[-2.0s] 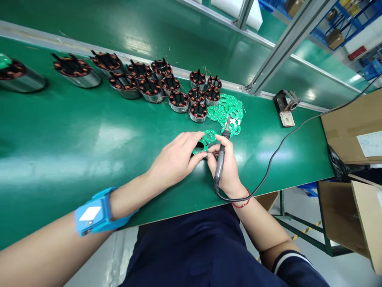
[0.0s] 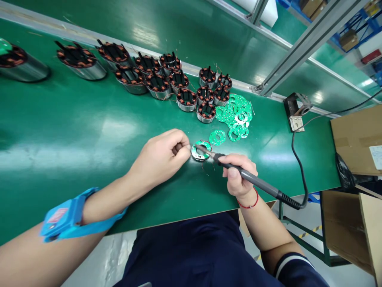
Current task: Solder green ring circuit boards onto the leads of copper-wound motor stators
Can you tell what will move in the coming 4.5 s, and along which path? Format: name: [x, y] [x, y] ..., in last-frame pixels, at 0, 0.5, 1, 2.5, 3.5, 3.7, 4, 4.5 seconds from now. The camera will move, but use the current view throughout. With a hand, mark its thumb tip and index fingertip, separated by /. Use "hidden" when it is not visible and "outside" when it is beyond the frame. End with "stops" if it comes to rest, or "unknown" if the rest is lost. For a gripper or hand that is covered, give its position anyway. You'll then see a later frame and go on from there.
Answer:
soldering iron: [246, 174] [218, 153] [221, 155] [235, 161] [216, 162] [217, 169] [229, 170] [251, 173]
left hand: [186, 148]/[184, 152] [193, 147]/[189, 149] [194, 146]/[194, 151] [187, 147]/[185, 151] [200, 150]/[195, 153] [199, 147]/[194, 151] [199, 145]/[193, 150] [199, 148]/[191, 153]
right hand: [227, 167]/[216, 158] [205, 157]/[202, 134] [203, 158]/[208, 133] [219, 156]/[221, 133] [199, 164]/[194, 143] [204, 161]/[195, 144] [212, 158]/[207, 138] [232, 168]/[226, 160]

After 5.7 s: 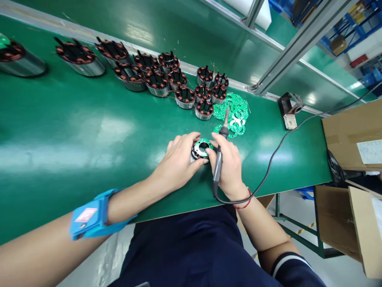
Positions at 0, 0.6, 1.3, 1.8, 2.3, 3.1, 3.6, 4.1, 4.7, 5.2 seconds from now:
soldering iron: [220, 157] [212, 158] [207, 156] [201, 151] [206, 158] [221, 162] [220, 163] stops
stator with green ring board: [201, 150] [201, 151] [201, 148] [195, 150] [198, 150] [108, 149] [103, 148] [103, 147] outside outside
left hand: [205, 157]/[202, 137] [200, 156]/[205, 143] [197, 162]/[190, 137] [193, 162]/[190, 139] [197, 157]/[192, 134] [84, 139]/[97, 144] [84, 139]/[91, 152] [121, 153]/[104, 132] outside outside
right hand: [208, 148]/[209, 133] [198, 154]/[202, 138] [193, 150]/[199, 136] [190, 152]/[192, 137] [198, 155]/[201, 137] [213, 156]/[209, 143] [211, 156]/[207, 144] stops

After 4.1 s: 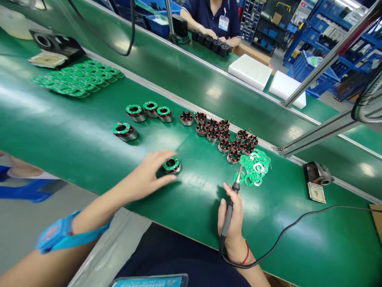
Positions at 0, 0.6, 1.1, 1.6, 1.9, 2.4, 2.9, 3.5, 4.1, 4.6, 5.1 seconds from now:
soldering iron: [230, 210] [231, 207] [230, 208] [229, 206] [227, 204] [227, 205] [261, 187] [266, 188] [261, 187] [264, 186] [254, 187]
stator with green ring board: [171, 166] [148, 124] [148, 124] [148, 124] [155, 124] [155, 120] [152, 105] [197, 96] stops
stator with green ring board: [125, 132] [125, 132] [125, 132] [125, 132] [139, 130] [141, 128] [132, 111] [189, 99] stops
stator with green ring board: [135, 113] [135, 113] [135, 113] [135, 113] [138, 113] hidden hidden [185, 90] stops
stator with green ring board: [151, 109] [151, 109] [151, 109] [151, 109] [152, 109] [152, 109] [173, 99] [193, 88] stops
stator with green ring board: [165, 114] [165, 114] [165, 114] [165, 114] [165, 114] [165, 114] [165, 114] [165, 114] [179, 96] [177, 91] [177, 91]
copper-wound stator: [187, 118] [187, 118] [187, 118] [187, 118] [187, 118] [187, 118] [187, 118] [187, 118] [187, 118] [187, 118] [188, 148]
left hand: [176, 172]/[175, 156] [135, 127]/[134, 112] [127, 118]/[140, 112] [134, 120]/[148, 111] [138, 122]/[153, 120] [139, 121]/[154, 119] [138, 100]/[153, 102] [187, 91]/[188, 86] [181, 100]/[176, 90] [175, 104]/[171, 98] [186, 153]/[187, 149]
right hand: [224, 202]/[225, 190] [225, 200]/[226, 189] [225, 199]/[226, 187] [225, 199]/[225, 188] [224, 198]/[224, 186] [224, 198]/[223, 186] [257, 177]/[259, 166] [260, 179]/[263, 169] [255, 179]/[258, 170] [256, 177]/[260, 169] [246, 179]/[248, 170]

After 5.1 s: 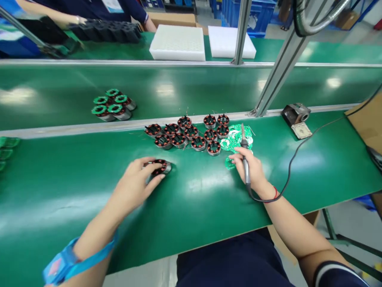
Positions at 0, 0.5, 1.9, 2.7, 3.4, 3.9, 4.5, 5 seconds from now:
soldering iron: [246, 162] [236, 163] [243, 180] [257, 185] [246, 181] [241, 174] [236, 188] [224, 171]
copper-wound stator: [160, 167] [203, 184] [209, 175] [212, 173] [212, 174] [214, 180] [217, 182] [217, 177]
green ring circuit board: [230, 163] [229, 162] [225, 168] [225, 168] [225, 168] [218, 177] [229, 189] [220, 175]
left hand: [163, 173]/[163, 167] [206, 191]/[205, 173] [211, 181]/[214, 167] [212, 178]/[214, 164] [213, 178]/[214, 164] [218, 184]/[217, 171] [216, 188]/[220, 174] [214, 180]/[216, 172]
right hand: [235, 159]/[231, 150] [232, 168]/[227, 156] [231, 174]/[227, 160] [240, 180]/[236, 180] [237, 174]/[229, 165] [223, 169]/[225, 156] [222, 197]/[222, 176] [217, 172]/[212, 162]

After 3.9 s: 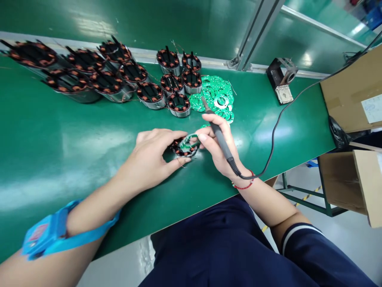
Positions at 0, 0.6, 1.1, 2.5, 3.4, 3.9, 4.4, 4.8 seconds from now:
soldering iron: [220, 140] [214, 157] [198, 137] [216, 150] [201, 142] [201, 146] [226, 152] [237, 155]
copper-wound stator: [184, 147] [189, 151] [188, 144] [193, 149] [189, 144] stops
green ring circuit board: [189, 143] [205, 158] [192, 141] [193, 146] [189, 141] [187, 147] [187, 143] [187, 143]
left hand: [190, 154]/[189, 139] [188, 158]/[192, 142] [184, 148]/[187, 139] [196, 151]/[199, 139] [179, 151]/[180, 143] [182, 141]/[179, 141] [171, 141]/[172, 145] [169, 142]/[171, 144]
right hand: [196, 133]/[197, 116] [196, 167]/[196, 143] [187, 137]/[179, 124] [202, 150]/[199, 130] [192, 148]/[178, 130] [179, 156]/[171, 138] [205, 146]/[198, 126] [212, 148]/[203, 152]

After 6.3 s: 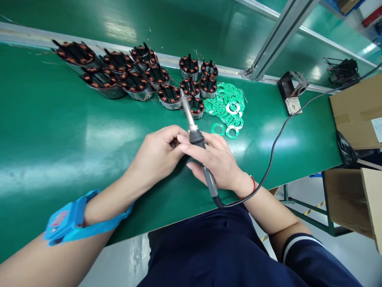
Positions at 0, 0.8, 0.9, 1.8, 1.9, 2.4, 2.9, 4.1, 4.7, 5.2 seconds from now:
soldering iron: [202, 155] [243, 162] [243, 164] [221, 144] [222, 146] [211, 152] [235, 162] [222, 149] [227, 146] [213, 156]
copper-wound stator: [197, 147] [197, 147] [197, 147] [203, 142] [204, 142] [197, 150] [195, 149] [196, 149] [196, 146] [193, 145]
green ring circuit board: [197, 145] [197, 145] [197, 145] [204, 139] [205, 139] [197, 149] [195, 147] [196, 146] [196, 145] [189, 139]
left hand: [190, 142]/[186, 146] [185, 141]/[182, 144] [184, 140]/[182, 145] [196, 152]/[192, 145] [194, 149]/[189, 149] [191, 142]/[189, 145] [183, 142]/[180, 147] [202, 159]/[195, 130] [200, 152]/[196, 136] [200, 145]/[190, 137]
right hand: [190, 159]/[173, 149] [222, 155]/[213, 150] [219, 156]/[211, 154] [201, 149]/[205, 121] [202, 149]/[207, 120] [191, 157]/[185, 138] [213, 154]/[203, 139] [204, 147]/[207, 123] [206, 138]/[213, 120] [205, 147]/[192, 133]

